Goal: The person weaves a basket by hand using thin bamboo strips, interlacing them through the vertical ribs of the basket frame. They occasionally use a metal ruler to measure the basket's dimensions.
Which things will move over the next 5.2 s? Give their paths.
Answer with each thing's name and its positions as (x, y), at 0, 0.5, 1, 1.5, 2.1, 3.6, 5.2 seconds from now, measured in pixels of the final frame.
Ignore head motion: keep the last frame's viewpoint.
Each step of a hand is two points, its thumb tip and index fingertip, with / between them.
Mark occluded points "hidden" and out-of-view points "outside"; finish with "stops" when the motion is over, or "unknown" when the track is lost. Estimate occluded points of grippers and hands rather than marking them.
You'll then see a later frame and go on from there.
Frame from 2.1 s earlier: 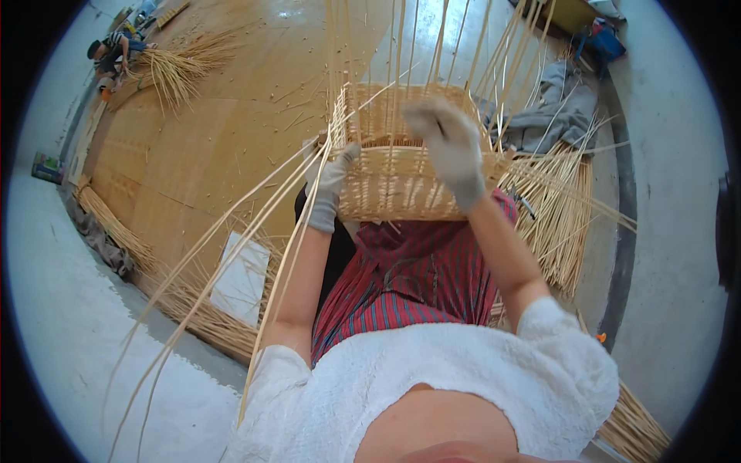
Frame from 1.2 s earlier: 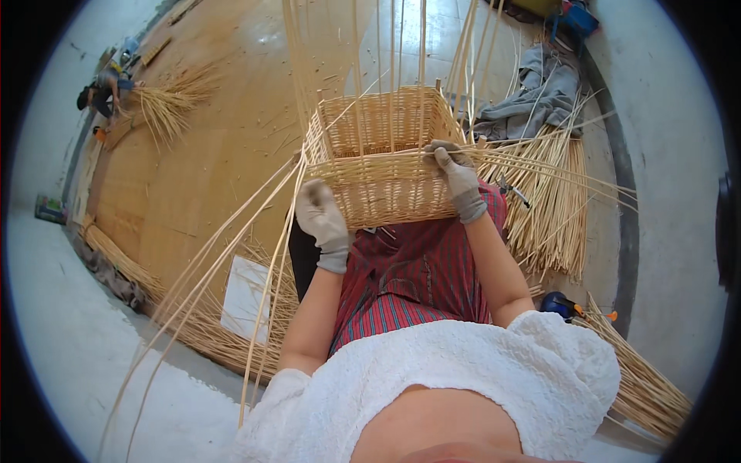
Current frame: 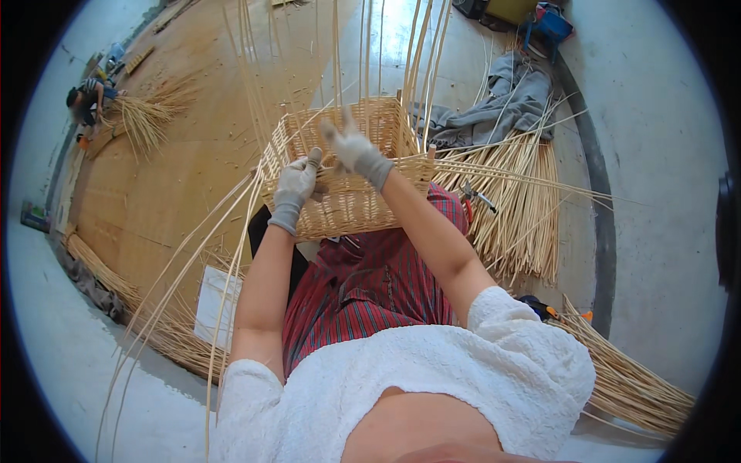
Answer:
woven rectangular basket: (345, 174) (344, 175) (350, 169) (348, 172) (346, 176) (340, 175) (333, 185)
left hand: (314, 155)/(313, 167) (319, 160)/(311, 158) (378, 148)/(371, 157) (298, 186)/(283, 178) (256, 184)/(248, 175) (305, 157)/(298, 161) (450, 182)/(421, 151)
right hand: (323, 140)/(333, 103) (419, 164)/(405, 169) (422, 102)/(421, 80) (394, 174)/(407, 133) (341, 233)/(340, 210) (394, 169)/(389, 165) (477, 153)/(472, 132)

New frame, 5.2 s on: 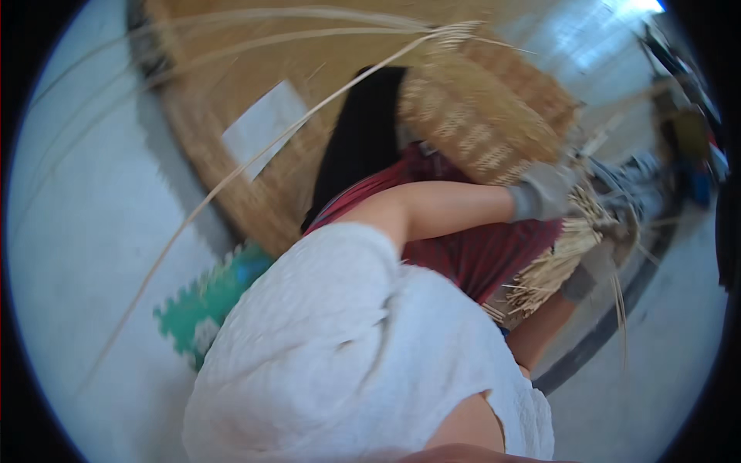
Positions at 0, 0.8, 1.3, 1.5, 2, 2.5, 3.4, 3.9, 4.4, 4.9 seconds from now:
woven rectangular basket: (486, 113) (483, 104) (485, 112) (490, 106) (509, 110) (514, 114) (511, 117) (519, 120) (512, 116) (509, 114)
left hand: (578, 217)/(579, 169) (580, 157)/(590, 152) (584, 140)/(585, 132) (619, 171)/(631, 159) (423, 61)/(416, 47) (433, 56)/(441, 38) (457, 58)/(459, 44) (485, 79)/(494, 67) (510, 90)/(506, 72) (525, 139)/(555, 132)
right hand: (615, 224)/(624, 205) (579, 151)/(583, 136) (589, 174)/(590, 176) (591, 171)/(594, 173) (595, 166)/(606, 170) (390, 115)/(398, 107) (512, 124)/(525, 113) (478, 88)/(487, 71) (579, 131)/(601, 126) (593, 217)/(603, 208)

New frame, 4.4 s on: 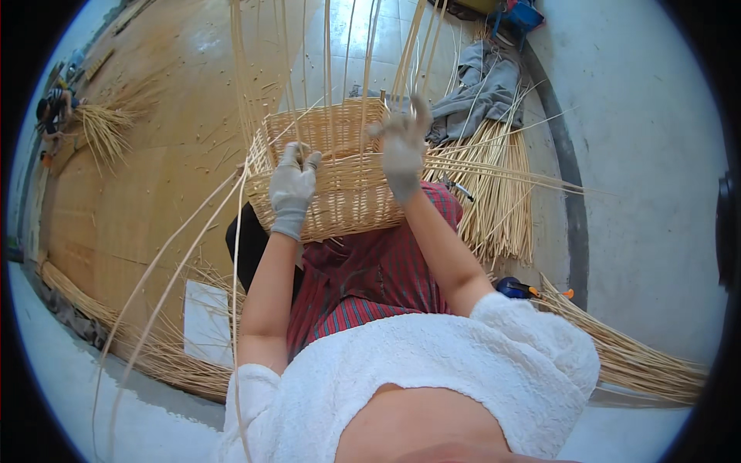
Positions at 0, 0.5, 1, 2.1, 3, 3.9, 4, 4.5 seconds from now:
woven rectangular basket: (333, 171) (330, 172) (351, 169) (347, 171) (346, 167) (347, 170) (352, 165) (349, 171)
left hand: (314, 157)/(301, 148) (357, 175)/(371, 146) (274, 189)/(255, 170) (281, 171)/(266, 141) (359, 171)/(377, 142) (259, 182)/(252, 179) (264, 193)/(259, 189) (273, 181)/(274, 171)
right hand: (378, 133)/(389, 109) (454, 164)/(455, 149) (255, 108)/(276, 110) (358, 152)/(353, 148) (435, 142)/(448, 128) (313, 211)/(299, 197) (276, 232)/(263, 218) (350, 182)/(345, 174)

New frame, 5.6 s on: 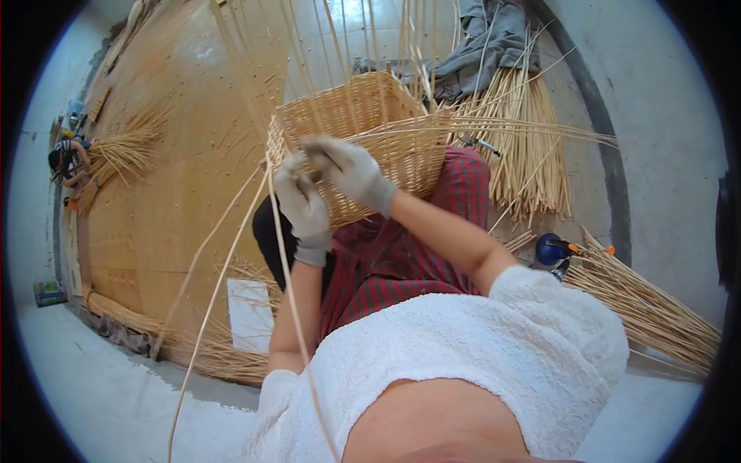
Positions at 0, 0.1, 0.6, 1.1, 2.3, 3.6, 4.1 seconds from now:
left hand: (308, 168)/(298, 153) (318, 147)/(308, 130) (360, 140)/(351, 104) (385, 156)/(392, 123) (316, 176)/(297, 135) (409, 166)/(408, 135) (277, 193)/(271, 188)
right hand: (322, 157)/(317, 144) (363, 159)/(365, 139) (419, 116)/(427, 99) (470, 137)/(471, 121) (295, 58)/(281, 36) (482, 136)/(486, 149) (368, 327)/(421, 296)

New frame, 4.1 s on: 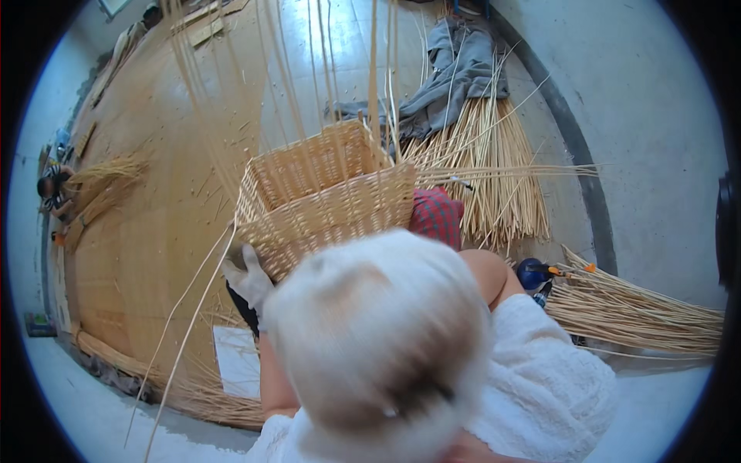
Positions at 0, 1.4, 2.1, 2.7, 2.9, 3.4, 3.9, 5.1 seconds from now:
woven rectangular basket: (324, 197) (318, 214) (324, 204) (321, 207) (330, 204) (326, 201) (315, 208) (325, 209)
thin bamboo weaving strip: (185, 338) (185, 338) (185, 338) (185, 338) (202, 404) (127, 269) (188, 241) (450, 188)
left hand: (251, 251)/(245, 246) (248, 231)/(259, 214) (312, 225)/(308, 189) (323, 233)/(320, 219) (260, 252)/(245, 246) (228, 227)/(228, 218) (230, 213)/(247, 206) (321, 211)/(328, 182)
right hand: (298, 404)/(347, 376) (352, 187)/(347, 179) (379, 162)/(380, 147) (326, 199)/(321, 166) (247, 294)/(219, 280) (166, 253)/(165, 255) (320, 184)/(309, 181) (424, 169)/(424, 163)

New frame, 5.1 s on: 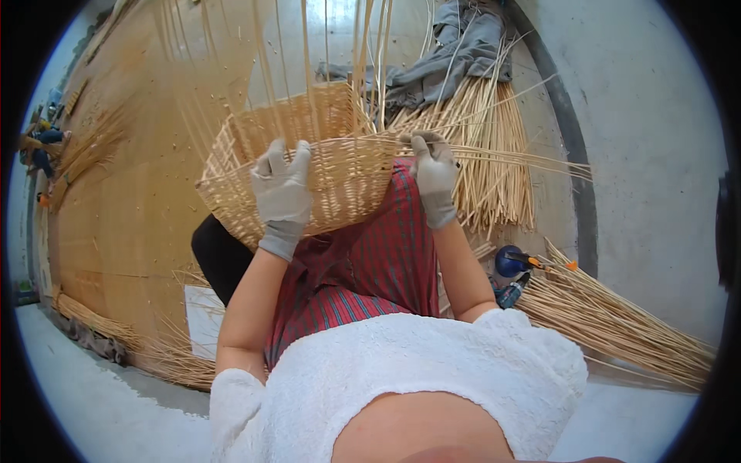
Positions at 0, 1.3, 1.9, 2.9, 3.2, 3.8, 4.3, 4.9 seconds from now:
woven rectangular basket: (301, 164) (294, 166) (295, 163) (274, 112) (301, 139) (299, 166) stops
thin bamboo weaving strip: (434, 150) (395, 159) hidden hidden hidden hidden hidden hidden
left hand: (299, 167)/(309, 137) (375, 155)/(375, 123) (244, 178)/(215, 167) (232, 144)/(213, 140) (241, 173)/(217, 165) (342, 213)/(339, 195) (174, 174)/(185, 186) (193, 152)/(197, 161)
right hand: (414, 136)/(415, 130) (382, 206)/(375, 196) (316, 265)/(312, 259) (292, 226)/(290, 219) (287, 244)/(288, 240) (331, 227)/(335, 190) (423, 93)/(428, 87) (428, 93)/(439, 89)

